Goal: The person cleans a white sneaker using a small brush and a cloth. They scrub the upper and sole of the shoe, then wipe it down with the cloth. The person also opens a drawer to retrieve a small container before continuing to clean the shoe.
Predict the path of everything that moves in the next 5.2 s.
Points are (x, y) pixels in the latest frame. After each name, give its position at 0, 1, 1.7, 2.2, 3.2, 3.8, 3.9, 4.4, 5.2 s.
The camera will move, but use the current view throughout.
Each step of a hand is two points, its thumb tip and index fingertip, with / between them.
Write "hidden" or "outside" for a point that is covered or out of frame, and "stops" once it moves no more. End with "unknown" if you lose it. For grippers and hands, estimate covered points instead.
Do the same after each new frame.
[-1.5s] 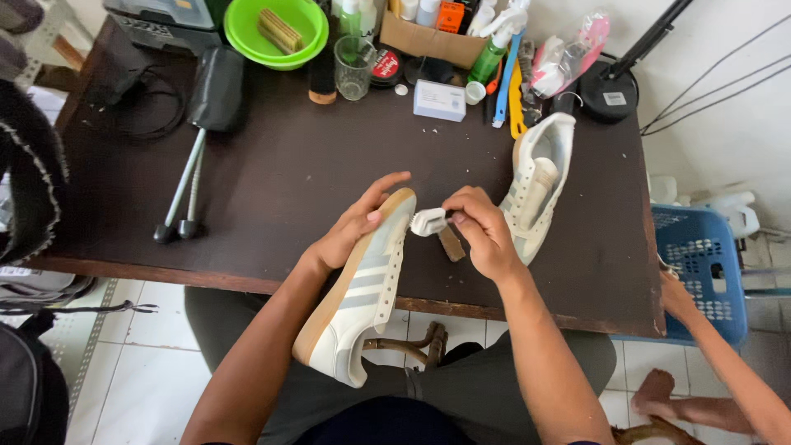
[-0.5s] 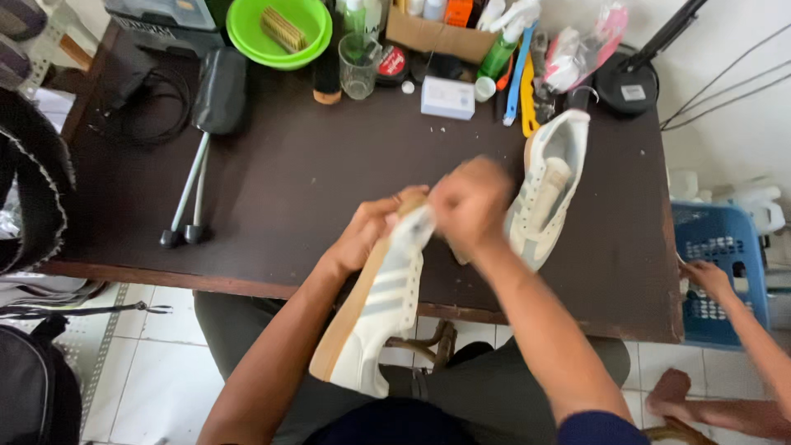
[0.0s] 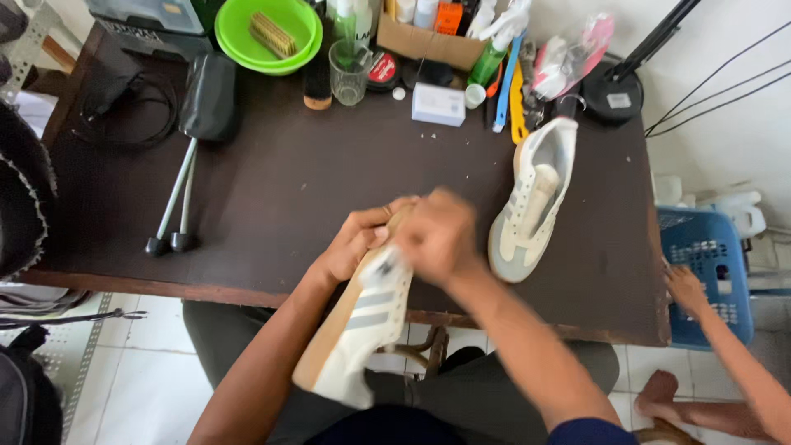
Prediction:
white sneaker with grey stripes: (358, 311) (357, 319) (351, 321) (348, 320) (360, 300) (392, 278) stops
small brush with white head and black handle: (399, 256) (425, 215) (434, 204) (426, 219) (493, 227) (514, 207) (512, 209) (507, 196) (503, 189)
small tan cleaning pad: (452, 254) (452, 254) (452, 254) (452, 254) (452, 254) (452, 254) (452, 254) (452, 254) (455, 220)
left hand: (386, 228)/(413, 211) (379, 231)/(409, 219) (385, 229)/(395, 243) (376, 230)/(399, 233) (362, 218)/(407, 181) (410, 192)/(450, 171) (409, 191)/(451, 177) (412, 192)/(446, 177) (419, 194)/(444, 173)
right hand: (410, 210)/(415, 236) (450, 183)/(453, 213) (466, 173)/(467, 202) (447, 188)/(445, 214) (497, 228)/(475, 227) (506, 222)/(497, 190) (504, 230)/(495, 207) (499, 233)/(494, 208) (455, 206)/(460, 176)

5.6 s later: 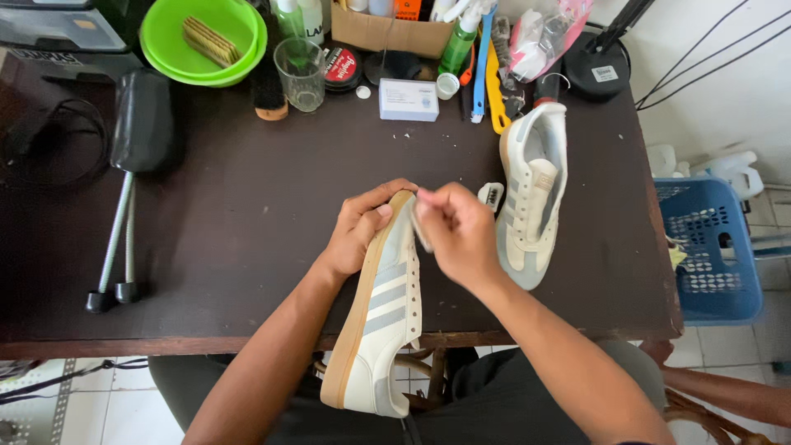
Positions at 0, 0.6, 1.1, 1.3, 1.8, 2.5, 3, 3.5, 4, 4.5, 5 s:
white sneaker with grey stripes: (377, 307) (368, 312) (370, 314) (370, 314) (369, 319) (365, 320) stops
small tan cleaning pad: (421, 226) (418, 233) (423, 227) (413, 239) (410, 255) (402, 259) (418, 236) (419, 239) (420, 233) stops
left hand: (391, 206)/(416, 187) (388, 209)/(416, 195) (399, 208)/(416, 216) (393, 214)/(418, 206) (393, 215)/(413, 218) (391, 214)/(415, 211) (391, 213)/(401, 228) (392, 217)/(396, 238) (398, 215)/(412, 226) (397, 214)/(417, 224) (399, 216)/(406, 235)
right hand: (422, 207)/(416, 203) (414, 215)/(411, 223) (422, 205)/(423, 216) (410, 231)/(411, 243) (406, 242)/(409, 253) (396, 249)/(399, 262) (415, 220)/(413, 230) (417, 222)/(415, 230) (424, 210)/(420, 219) (425, 210)/(422, 220) (418, 210)/(416, 222)

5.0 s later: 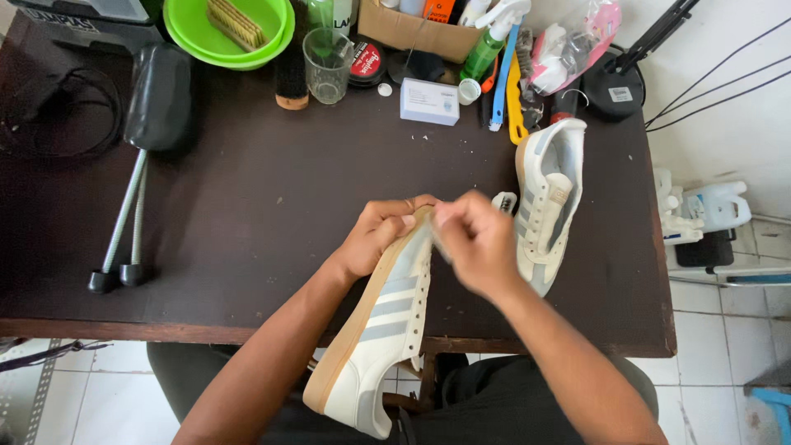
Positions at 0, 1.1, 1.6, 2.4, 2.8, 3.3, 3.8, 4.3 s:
small tan cleaning pad: (440, 235) (484, 227) (467, 235) (449, 237) (436, 261) (441, 242) (435, 243) (440, 229)
left hand: (419, 218)/(423, 238) (415, 225)/(420, 239) (412, 231)/(437, 218) (407, 225)/(428, 226) (407, 225)/(429, 221) (410, 225)/(435, 212) (408, 226)/(433, 215) (417, 222)/(447, 204)
right hand: (440, 214)/(436, 226) (495, 212)/(491, 204) (469, 240)/(470, 214) (450, 241)/(443, 229) (433, 263)/(424, 250) (443, 246)/(437, 213) (433, 250)/(422, 239) (445, 222)/(439, 226)

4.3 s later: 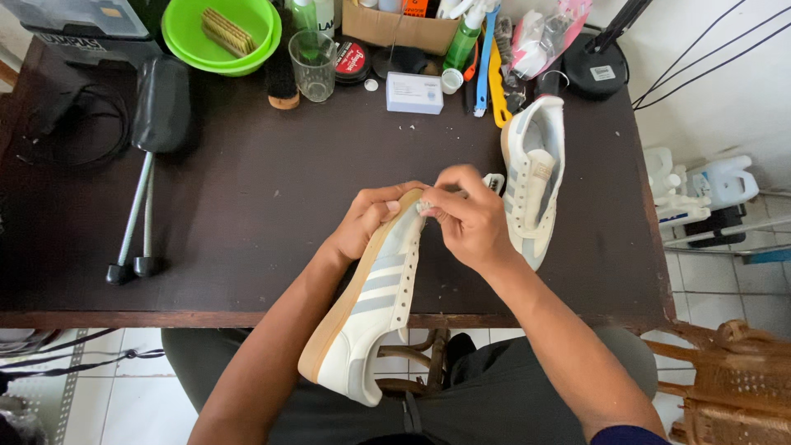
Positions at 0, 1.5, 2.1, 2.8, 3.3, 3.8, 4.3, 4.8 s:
small tan cleaning pad: (425, 208) (439, 180) stops
left hand: (404, 204)/(433, 186) (380, 212)/(415, 187) (385, 212)/(406, 216) (384, 211)/(421, 191) (382, 209)/(421, 192) (381, 212)/(425, 193) (368, 212)/(424, 192) (369, 217)/(430, 200)
right hand: (428, 199)/(423, 204) (407, 274)/(395, 222) (416, 259)/(407, 211) (416, 268)/(410, 213) (419, 256)/(422, 197) (422, 262)/(423, 202) (427, 260)/(423, 201) (429, 262)/(422, 200)

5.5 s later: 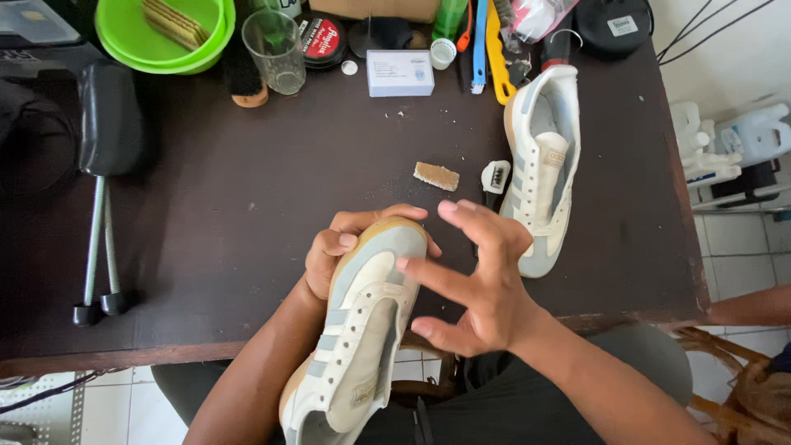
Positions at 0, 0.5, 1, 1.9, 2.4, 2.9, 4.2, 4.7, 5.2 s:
white sneaker with grey stripes: (353, 334) (342, 341) (353, 302) (352, 301) (322, 255) (274, 254) stops
white sneaker with grey stripes: (540, 171) (540, 171) (544, 179) (563, 187) (563, 203) stops
clear plastic drawer: (25, 62) (25, 62) (25, 62) (25, 62) (25, 62) (25, 62) outside outside outside
left hand: (357, 238)/(423, 218) (329, 232)/(394, 178) (294, 187)/(329, 140) (295, 182)/(326, 139) (288, 149)/(300, 110) (38, 61)/(55, 23) outside outside outside
right hand: (421, 323)/(402, 260) (411, 263)/(408, 195) (524, 200)/(557, 142) (546, 177)/(561, 153) (365, 257)/(372, 190) (353, 250)/(343, 201) (375, 213)/(366, 192) unknown

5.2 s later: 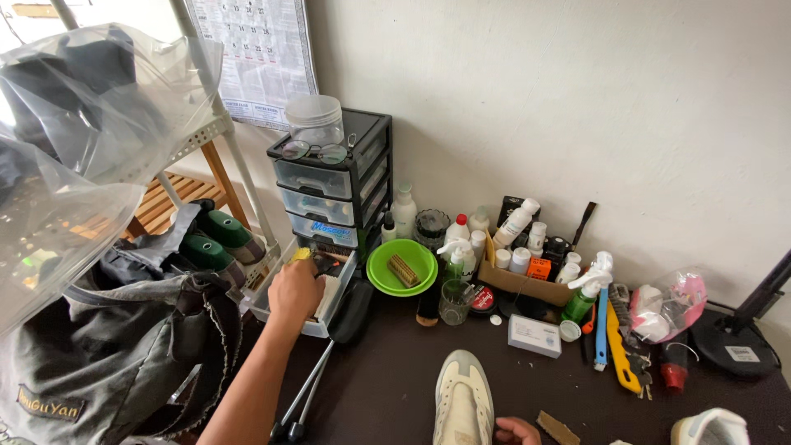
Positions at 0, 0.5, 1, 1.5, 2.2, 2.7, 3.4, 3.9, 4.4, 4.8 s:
stack of small flat white and dark items: (326, 294) (324, 294) (329, 278) (456, 322) (312, 271) (305, 289) (312, 300) (312, 295) (320, 297) (317, 303)
left hand: (322, 279)/(314, 275) (328, 294)/(311, 289) (340, 285)/(323, 246) (423, 351)/(423, 354) (265, 290)/(274, 276) (301, 330)/(271, 277) (318, 330)/(297, 293) (308, 243)/(324, 253) (343, 243)/(335, 269) (347, 224)/(341, 263)
right hand: (490, 444)/(502, 419) (363, 312)/(366, 291) (340, 259)/(339, 248) (474, 296)/(460, 294) (305, 268)/(323, 243) (292, 289)/(318, 284) (332, 292)/(328, 271) (315, 301)/(321, 273) (308, 314)/(323, 291) (308, 318)/(325, 302)

